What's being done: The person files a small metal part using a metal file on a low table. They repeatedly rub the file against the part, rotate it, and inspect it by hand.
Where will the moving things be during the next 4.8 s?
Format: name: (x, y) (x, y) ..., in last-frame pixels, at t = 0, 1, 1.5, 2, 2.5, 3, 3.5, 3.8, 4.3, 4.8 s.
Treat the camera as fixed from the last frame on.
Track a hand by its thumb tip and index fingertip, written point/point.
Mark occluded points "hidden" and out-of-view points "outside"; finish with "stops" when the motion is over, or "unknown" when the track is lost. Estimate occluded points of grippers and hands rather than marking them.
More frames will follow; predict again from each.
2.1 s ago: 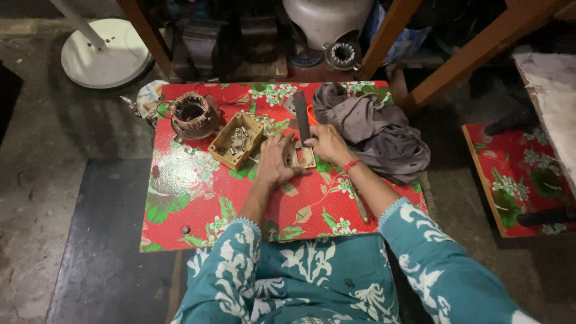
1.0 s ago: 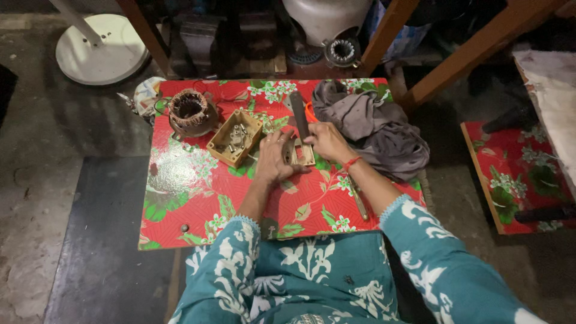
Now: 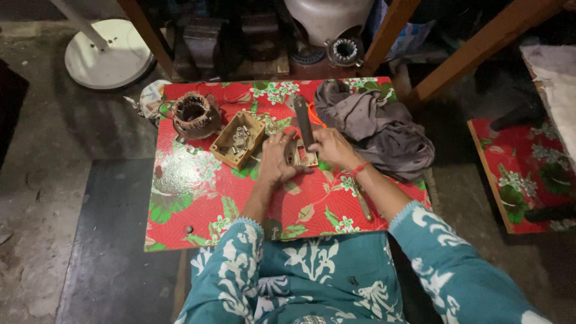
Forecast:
flat metal file: (304, 123) (310, 117) (311, 119) (314, 128) (312, 125) (310, 118) (313, 121) (311, 118) (350, 134) (351, 139)
left hand: (311, 173)/(294, 131) (310, 174)/(292, 132) (310, 174)/(292, 132) (310, 172)/(294, 131) (311, 174)/(295, 134) (312, 174)/(295, 133) (310, 174)/(294, 133) (311, 174)/(295, 133) (312, 170)/(285, 132) (303, 164)/(287, 145)
right hand: (311, 147)/(310, 141) (315, 140)/(320, 136) (314, 142)/(317, 138) (317, 145)/(317, 140) (315, 144)/(319, 140) (313, 142)/(316, 137) (314, 143)/(314, 135) (312, 140)/(310, 131) (330, 144)/(332, 143) (332, 150)/(335, 153)

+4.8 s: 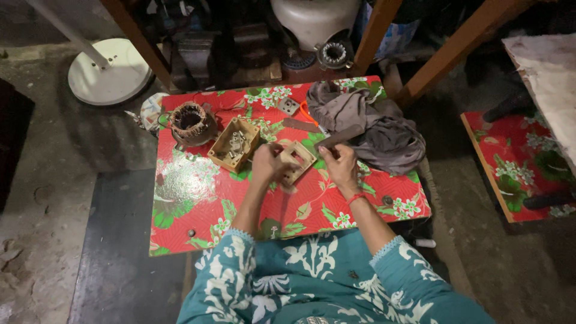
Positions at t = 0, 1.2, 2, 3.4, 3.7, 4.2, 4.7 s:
flat metal file: (339, 138) (314, 155) (312, 155) (308, 153) (309, 149) (311, 157) (309, 155)
beige switch plate with holes: (294, 163) (286, 139) (285, 144) stops
left hand: (294, 164)/(279, 147) (302, 162)/(275, 118) (304, 163)/(274, 124) (301, 163)/(274, 126) (302, 165)/(275, 127) stops
right hand: (321, 149)/(325, 152) (319, 166)/(312, 147) (311, 158)/(307, 144) (307, 156)/(305, 147) stops

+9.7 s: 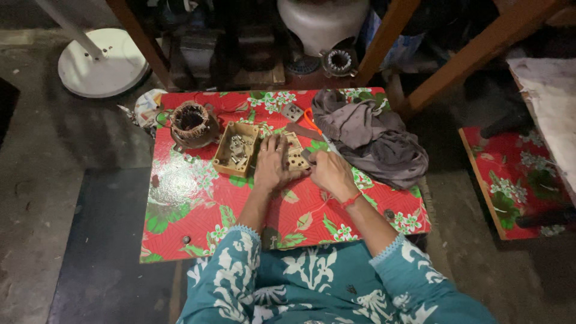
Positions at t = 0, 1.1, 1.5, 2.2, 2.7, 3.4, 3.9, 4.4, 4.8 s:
flat metal file: (314, 161) (316, 164) (315, 161) (320, 171) (330, 155) (322, 176) (324, 164) (321, 169) (321, 170)
right hand: (313, 166)/(312, 160) (316, 167)/(314, 162) (315, 165)/(315, 159) (320, 170)/(319, 160) (326, 159)/(327, 151) (318, 171)/(321, 162) (328, 166)/(324, 152) (317, 174)/(314, 162) (318, 169)/(313, 161)

